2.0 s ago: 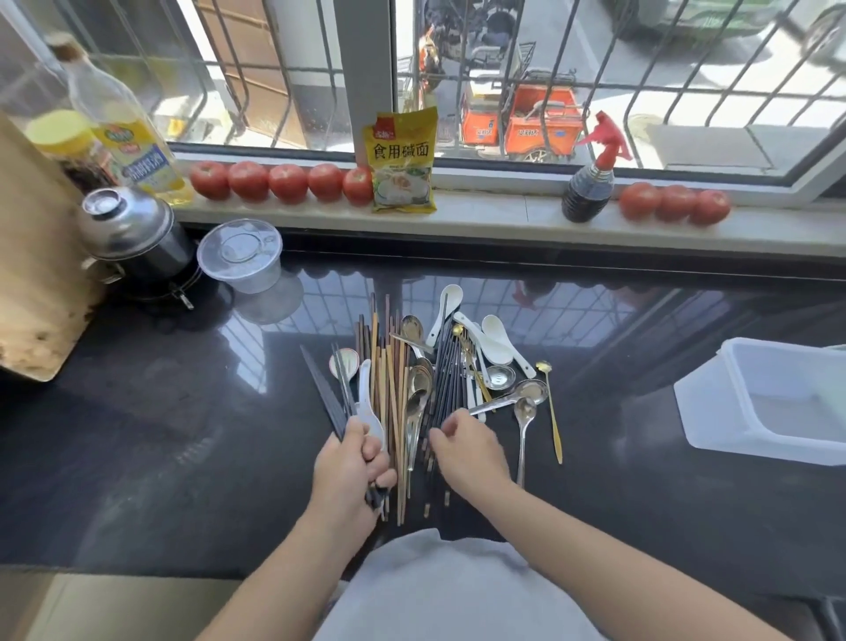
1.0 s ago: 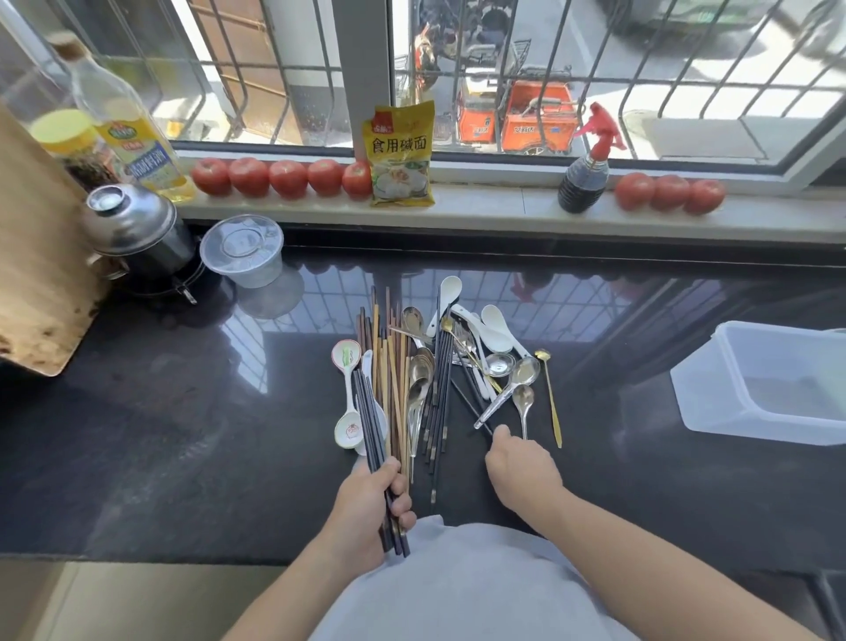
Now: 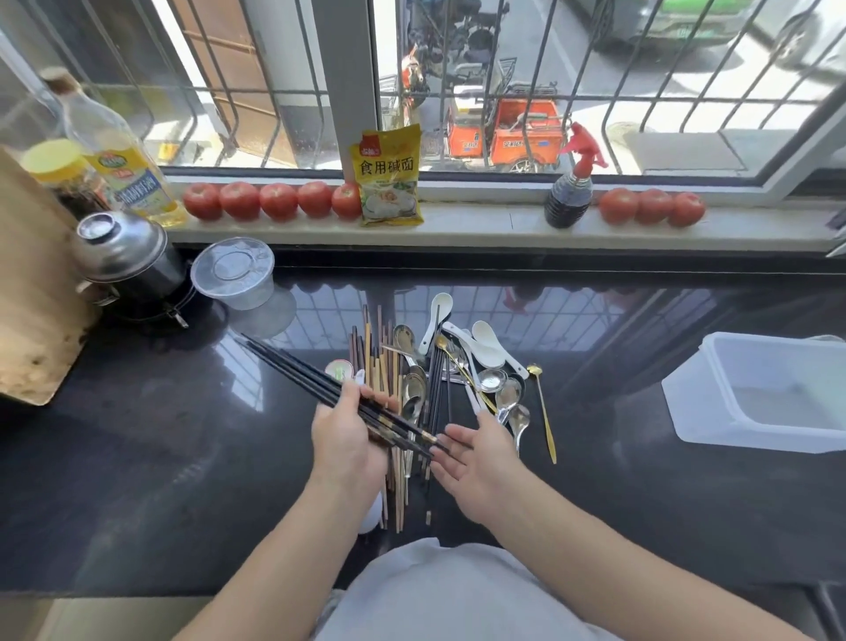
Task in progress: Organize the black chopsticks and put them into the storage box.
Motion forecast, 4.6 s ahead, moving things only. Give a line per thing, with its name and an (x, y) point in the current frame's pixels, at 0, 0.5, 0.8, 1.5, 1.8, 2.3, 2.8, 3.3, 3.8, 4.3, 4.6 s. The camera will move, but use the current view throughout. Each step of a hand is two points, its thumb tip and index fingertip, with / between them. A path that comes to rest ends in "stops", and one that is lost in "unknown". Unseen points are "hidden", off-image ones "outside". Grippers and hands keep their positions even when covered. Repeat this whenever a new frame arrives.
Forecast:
bunch of black chopsticks: (338, 394) (289, 459) (303, 482) (318, 488) (325, 478) (350, 455) (380, 444) (381, 427) (324, 468) (344, 467) (339, 485)
left hand: (354, 381)/(361, 386) (325, 450)/(313, 474) (336, 474)/(322, 497) (351, 485)/(337, 505) (356, 478)/(345, 494) (383, 457)/(370, 470) (415, 457)/(415, 455) (402, 424)/(424, 420) (355, 455)/(359, 468) (370, 467)/(365, 471) (376, 497)/(361, 493)
right hand: (475, 407)/(438, 427) (445, 436)/(466, 430) (426, 408)/(457, 400) (458, 445)/(466, 429) (470, 414)/(464, 426) (493, 446)/(501, 447) (437, 428)/(429, 450) (395, 401)/(388, 406) (452, 405)/(438, 402) (468, 406)/(460, 390) (457, 456)/(464, 471)

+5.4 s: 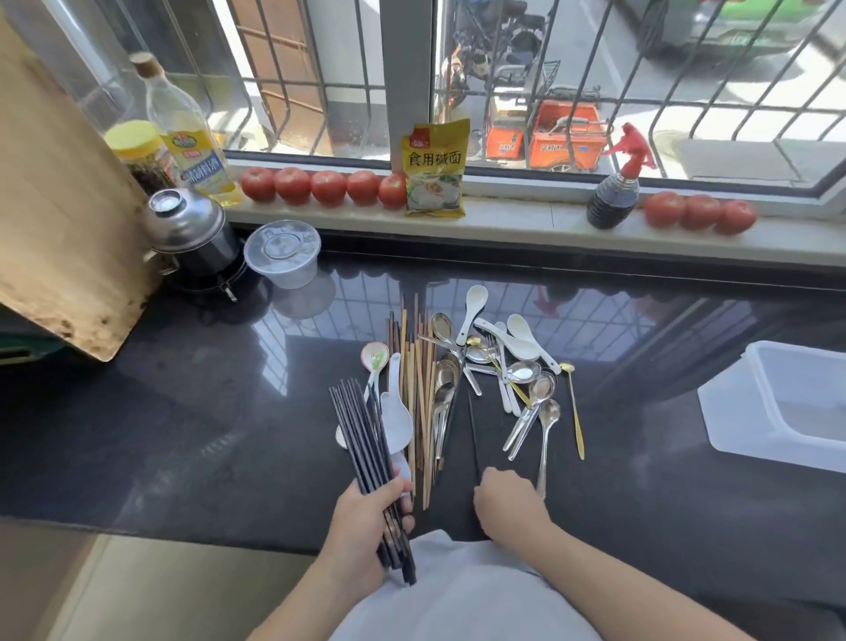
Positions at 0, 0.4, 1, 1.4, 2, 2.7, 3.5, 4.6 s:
bunch of black chopsticks: (373, 476) (393, 465) (323, 489) (465, 438) (693, 389) (773, 404) (750, 434) (796, 424)
translucent plastic storage box: (785, 404) (785, 404) (785, 404) (785, 404) (785, 404) outside outside outside
left hand: (408, 488)/(402, 478) (417, 459)/(434, 463) (348, 476)/(344, 474) (486, 432)/(495, 437) (741, 415)/(732, 408) (809, 432)/(804, 439) (790, 449)/(775, 450) (838, 450)/(821, 447)
right hand: (484, 491)/(490, 494) (416, 484)/(422, 497) (464, 426)/(467, 439) (496, 448)/(493, 451) (741, 409)/(694, 412) (829, 507)/(803, 486) outside outside

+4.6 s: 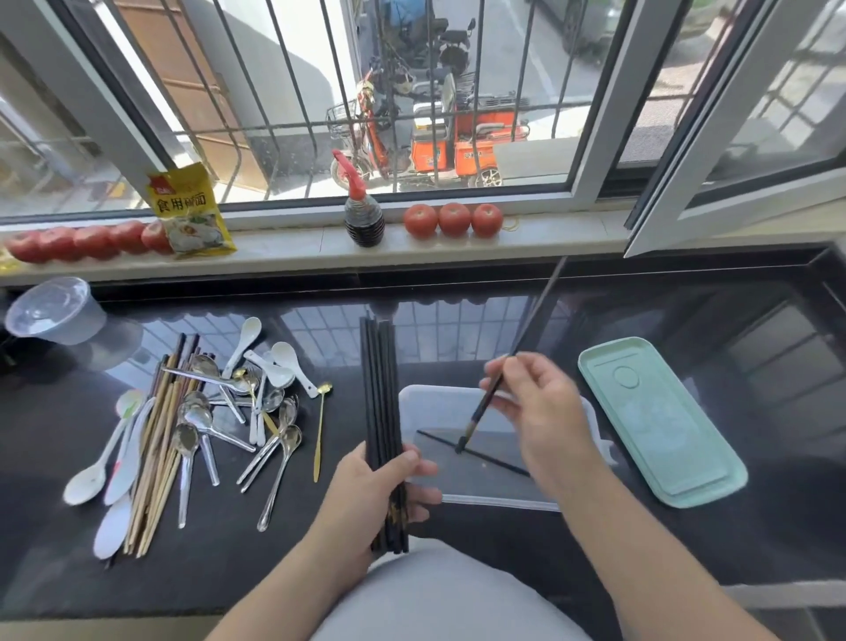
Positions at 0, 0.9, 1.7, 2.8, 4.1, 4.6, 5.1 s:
bunch of black chopsticks: (385, 434) (376, 438) (349, 445) (346, 450) (346, 443) (390, 436) (326, 442)
left hand: (417, 455)/(413, 453) (408, 448)/(403, 445) (380, 460)/(380, 458) (378, 447)/(378, 446) (372, 450)/(376, 461) (425, 456)/(427, 445) (366, 448)/(363, 452)
right hand: (502, 364)/(489, 371) (424, 432)/(421, 447) (484, 459)/(493, 451) (498, 468)/(503, 464) (484, 458)/(491, 453) (416, 442)/(406, 454) (498, 460)/(514, 462)

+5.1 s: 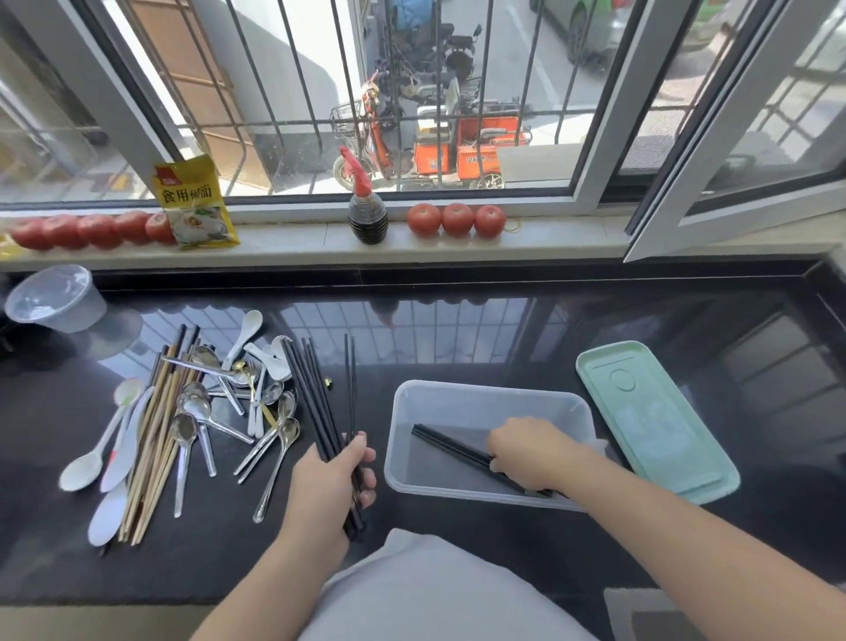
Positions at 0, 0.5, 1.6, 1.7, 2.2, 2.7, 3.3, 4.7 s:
bunch of black chopsticks: (326, 434) (354, 438) (353, 441) (367, 441) (381, 433) (351, 448) (396, 434) (390, 429)
left hand: (367, 440)/(363, 444) (382, 447)/(387, 443) (374, 454)/(384, 445) (388, 454)/(396, 444) (405, 453)/(413, 450) (378, 454)/(386, 448) (427, 461)/(435, 457) (426, 456)/(438, 448)
right hand: (496, 457)/(512, 460) (439, 434)/(444, 451) (468, 446)/(482, 448) (452, 443)/(458, 454) (486, 368)/(480, 374) (489, 451)/(490, 446) (421, 438)/(410, 453) (426, 443)/(411, 447)

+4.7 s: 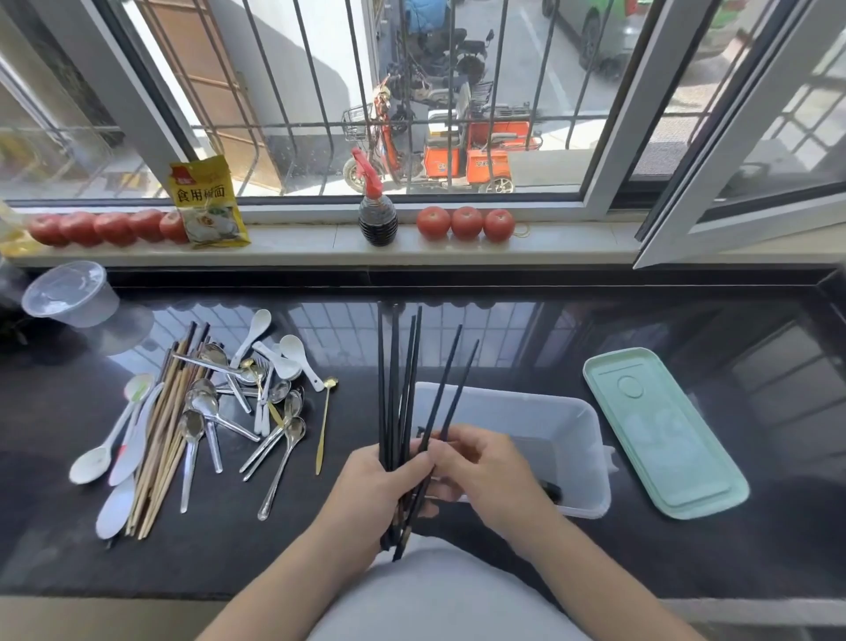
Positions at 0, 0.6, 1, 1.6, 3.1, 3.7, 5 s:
bunch of black chopsticks: (395, 430) (346, 443) (346, 446) (399, 432) (348, 439) (345, 446) (354, 447)
left hand: (431, 458)/(443, 450) (377, 448)/(388, 443) (373, 448)/(385, 445) (424, 453)/(439, 453) (367, 443)/(380, 443) (364, 448)/(377, 446) (367, 445)/(384, 449)
right hand: (431, 445)/(416, 448) (486, 454)/(500, 454) (486, 457)/(488, 454) (485, 389)/(474, 410) (515, 375)/(513, 382) (486, 455)/(496, 454) (481, 462)/(492, 456)

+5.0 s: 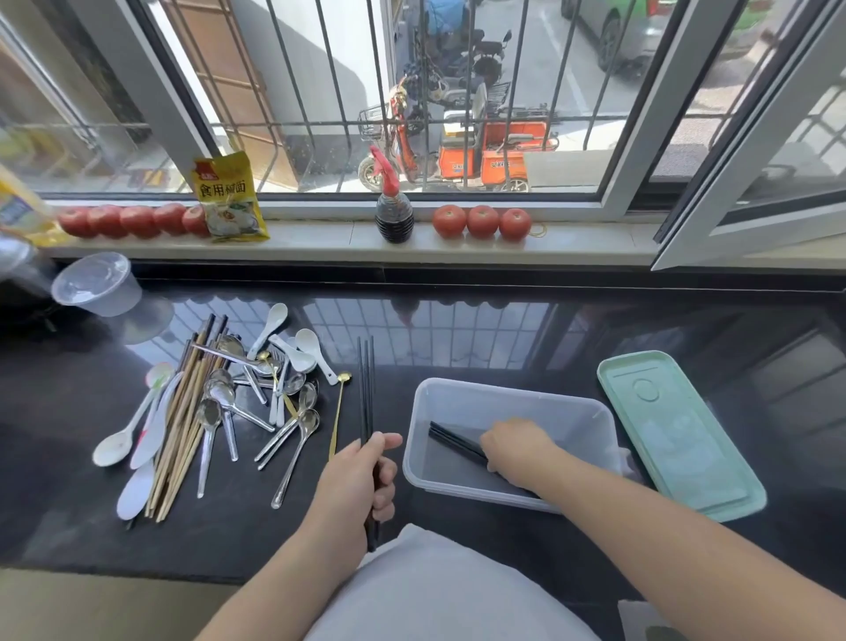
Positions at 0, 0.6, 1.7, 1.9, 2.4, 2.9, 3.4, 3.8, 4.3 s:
bunch of black chopsticks: (369, 439) (443, 392) (413, 394) (422, 395) (403, 382) (394, 387) (408, 390) (431, 372) (488, 457)
left hand: (381, 437)/(398, 442) (447, 405)/(458, 424) (415, 412)/(427, 416) (421, 410)/(438, 419) (407, 399)/(423, 402) (398, 405)/(409, 407) (420, 389)/(423, 397) (439, 404)/(443, 404) (398, 425)/(409, 412)
right hand: (493, 460)/(504, 454) (451, 396)/(436, 407) (480, 439)/(492, 446) (455, 407)/(446, 417) (533, 383)/(536, 399) (496, 460)/(511, 456) (435, 406)/(438, 397) (433, 413)/(420, 386) (544, 463)/(534, 471)

